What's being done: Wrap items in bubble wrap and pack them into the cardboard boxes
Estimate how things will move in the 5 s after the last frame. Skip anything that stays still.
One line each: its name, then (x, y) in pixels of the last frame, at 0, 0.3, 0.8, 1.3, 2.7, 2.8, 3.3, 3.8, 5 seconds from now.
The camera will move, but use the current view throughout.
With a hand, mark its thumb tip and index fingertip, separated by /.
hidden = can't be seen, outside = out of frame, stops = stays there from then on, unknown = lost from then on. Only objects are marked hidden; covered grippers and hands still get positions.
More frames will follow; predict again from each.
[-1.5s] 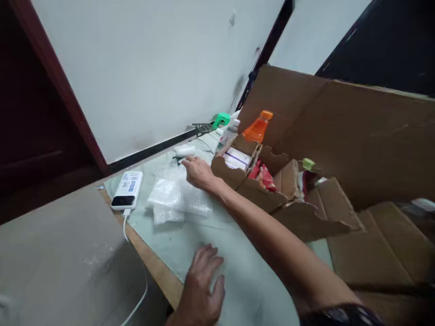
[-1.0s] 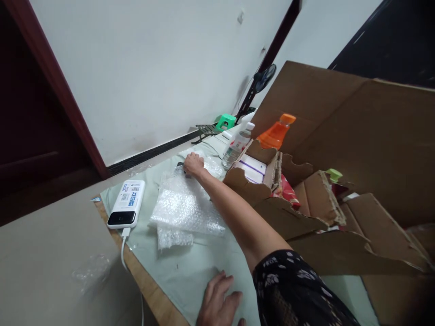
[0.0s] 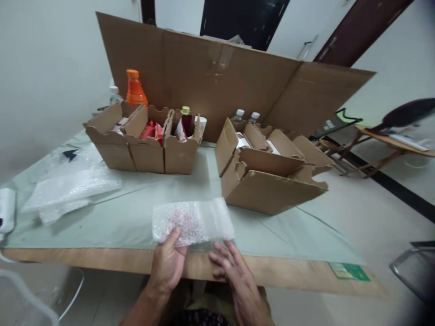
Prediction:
long narrow bubble wrap strip: (192, 222) (205, 231) (221, 235) (248, 231) (229, 230) (225, 229) (232, 243) (228, 245) (209, 222)
left hand: (181, 223)/(177, 209) (184, 238)/(174, 218) (175, 227)/(161, 210) (202, 208)/(192, 191) (176, 221)/(169, 207) (175, 222)/(167, 211) (185, 192)/(187, 190) (199, 286)/(223, 257) (199, 245)/(202, 232)
right hand: (227, 260)/(225, 240) (249, 248)/(246, 231) (273, 236)/(271, 227) (301, 234)/(307, 222) (281, 233)/(273, 226) (274, 230)/(269, 222) (263, 279)/(252, 255) (259, 284)/(237, 272) (230, 239)/(221, 231)

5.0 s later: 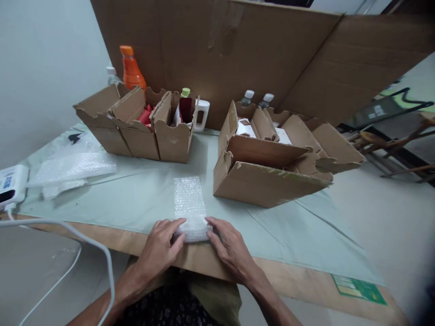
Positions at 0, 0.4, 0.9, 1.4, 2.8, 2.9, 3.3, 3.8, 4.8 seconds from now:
long narrow bubble wrap strip: (190, 213) (190, 211) (193, 209) (191, 212) (330, 139) (302, 145) (237, 162) (238, 165) (174, 178)
cardboard box with red and yellow snack bag: (271, 174) (271, 174) (271, 174) (271, 174) (275, 179) (275, 180) (273, 182) (271, 182) (238, 200)
left hand: (181, 233)/(187, 222) (182, 232)/(185, 217) (183, 221)/(186, 208) (180, 216)/(180, 204) (235, 182)/(247, 180) (233, 185)/(245, 184) (235, 187)/(244, 186) (235, 187)/(244, 187) (209, 208)/(198, 185)
right hand: (213, 232)/(205, 222) (206, 234)/(196, 228) (205, 230)/(198, 220) (205, 226)/(199, 216) (334, 151)/(326, 147) (310, 149)/(303, 147) (244, 161)/(241, 165) (243, 167)/(231, 153) (272, 219)/(271, 205)

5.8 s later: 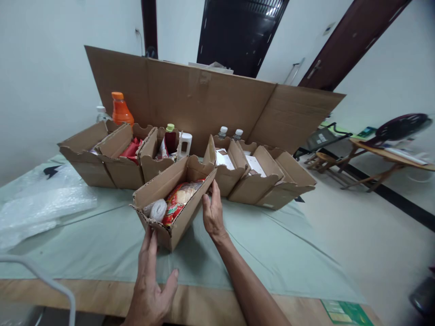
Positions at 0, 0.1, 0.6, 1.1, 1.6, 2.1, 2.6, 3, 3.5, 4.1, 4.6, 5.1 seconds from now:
wide bubble wrap sheet: (46, 208) (46, 208) (46, 208) (46, 208) (46, 208) (46, 208) (46, 208) (46, 208) (46, 208) (46, 208) (67, 194) (93, 237)
cardboard box with red and yellow snack bag: (175, 203) (173, 202) (185, 187) (191, 168) (194, 161) stops
cardboard box with white and maroon snack bag: (158, 157) (158, 157) (158, 157) (158, 157) (162, 160) (164, 215) (183, 252) (224, 203) (235, 197) stops
left hand: (168, 264)/(153, 234) (169, 263)/(155, 234) (191, 246)/(184, 216) (199, 235)/(202, 218) (144, 250)/(151, 241) (126, 250)/(114, 231) (136, 275)/(138, 254) (193, 221)/(188, 202) (198, 231)/(186, 205) (111, 255)/(118, 239) (99, 253)/(98, 233) (57, 240)/(73, 232)
right hand: (205, 195)/(212, 179) (203, 194)/(209, 177) (208, 196)/(204, 192) (209, 197)/(204, 196) (171, 174)/(173, 153) (193, 242)/(181, 241) (217, 306)/(225, 254) (248, 231)/(246, 218) (258, 234)/(256, 225) (131, 228)/(122, 229) (76, 188)/(77, 192) (107, 223)/(116, 229)

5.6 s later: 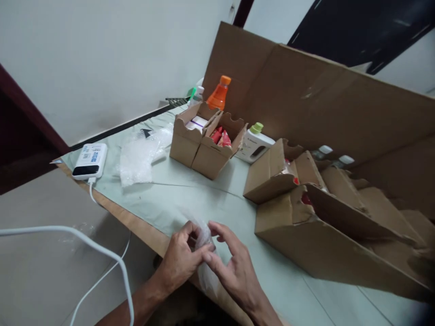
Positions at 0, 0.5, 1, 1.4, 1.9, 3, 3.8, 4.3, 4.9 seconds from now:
wide bubble wrap sheet: (204, 249) (235, 258) (257, 287) (245, 289) (242, 285) (252, 284) (258, 294) (243, 270) (238, 262)
left hand: (210, 243)/(204, 239) (248, 291)/(238, 274) (232, 253)/(226, 253) (250, 242)/(259, 244) (221, 267)/(236, 266) (220, 259)/(218, 262) (231, 250)/(228, 242) (235, 235)/(239, 222) (228, 288)/(238, 284)
right hand: (207, 248)/(206, 227) (254, 271)/(240, 271) outside outside (272, 297)/(267, 275) (286, 313)/(287, 287) (297, 325)/(292, 306) (264, 305)/(252, 285) (278, 322)/(273, 284)

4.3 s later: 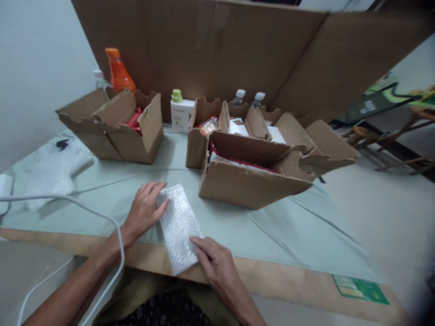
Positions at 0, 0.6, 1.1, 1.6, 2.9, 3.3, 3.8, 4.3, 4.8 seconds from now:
wide bubble wrap sheet: (181, 228) (177, 223) (177, 225) (175, 222) (190, 270) (299, 210) (252, 147) (234, 158) (232, 155)
left hand: (164, 202)/(168, 189) (161, 250)/(170, 242) (157, 242)/(163, 234) (159, 243)/(165, 233) (192, 274)/(192, 258) (206, 225)/(203, 203) (202, 209)/(205, 201) (200, 211)/(205, 205) (202, 212)/(207, 207)
right hand: (197, 248)/(187, 237) (200, 256)/(201, 227) (183, 233)/(180, 215) (184, 252)/(172, 244) (199, 293)/(195, 235) (324, 215)/(316, 203) (270, 142)/(263, 150) (259, 156)/(256, 160) (253, 152)/(249, 157)

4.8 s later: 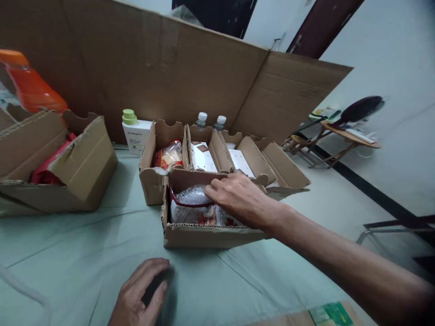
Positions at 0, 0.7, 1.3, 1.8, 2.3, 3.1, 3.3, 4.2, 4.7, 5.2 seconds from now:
wide bubble wrap sheet: (194, 196) (197, 198) (197, 198) (120, 228) stops
cardboard box with white and maroon snack bag: (212, 215) (212, 215) (212, 215) (214, 218) (127, 291) (116, 255) (124, 247) (119, 210) (109, 212) (125, 166)
left hand: (163, 281)/(170, 269) (163, 280)/(170, 272) (164, 278)/(170, 271) (175, 254)/(161, 215) outside/(54, 306) (38, 305)/(24, 262) outside/(69, 298) (94, 272)/(94, 249) (82, 270)/(85, 245) (103, 200)/(107, 196)
right hand: (216, 192)/(213, 196) (219, 198)/(215, 200) (229, 205)/(212, 201) (246, 246)/(245, 230) unknown

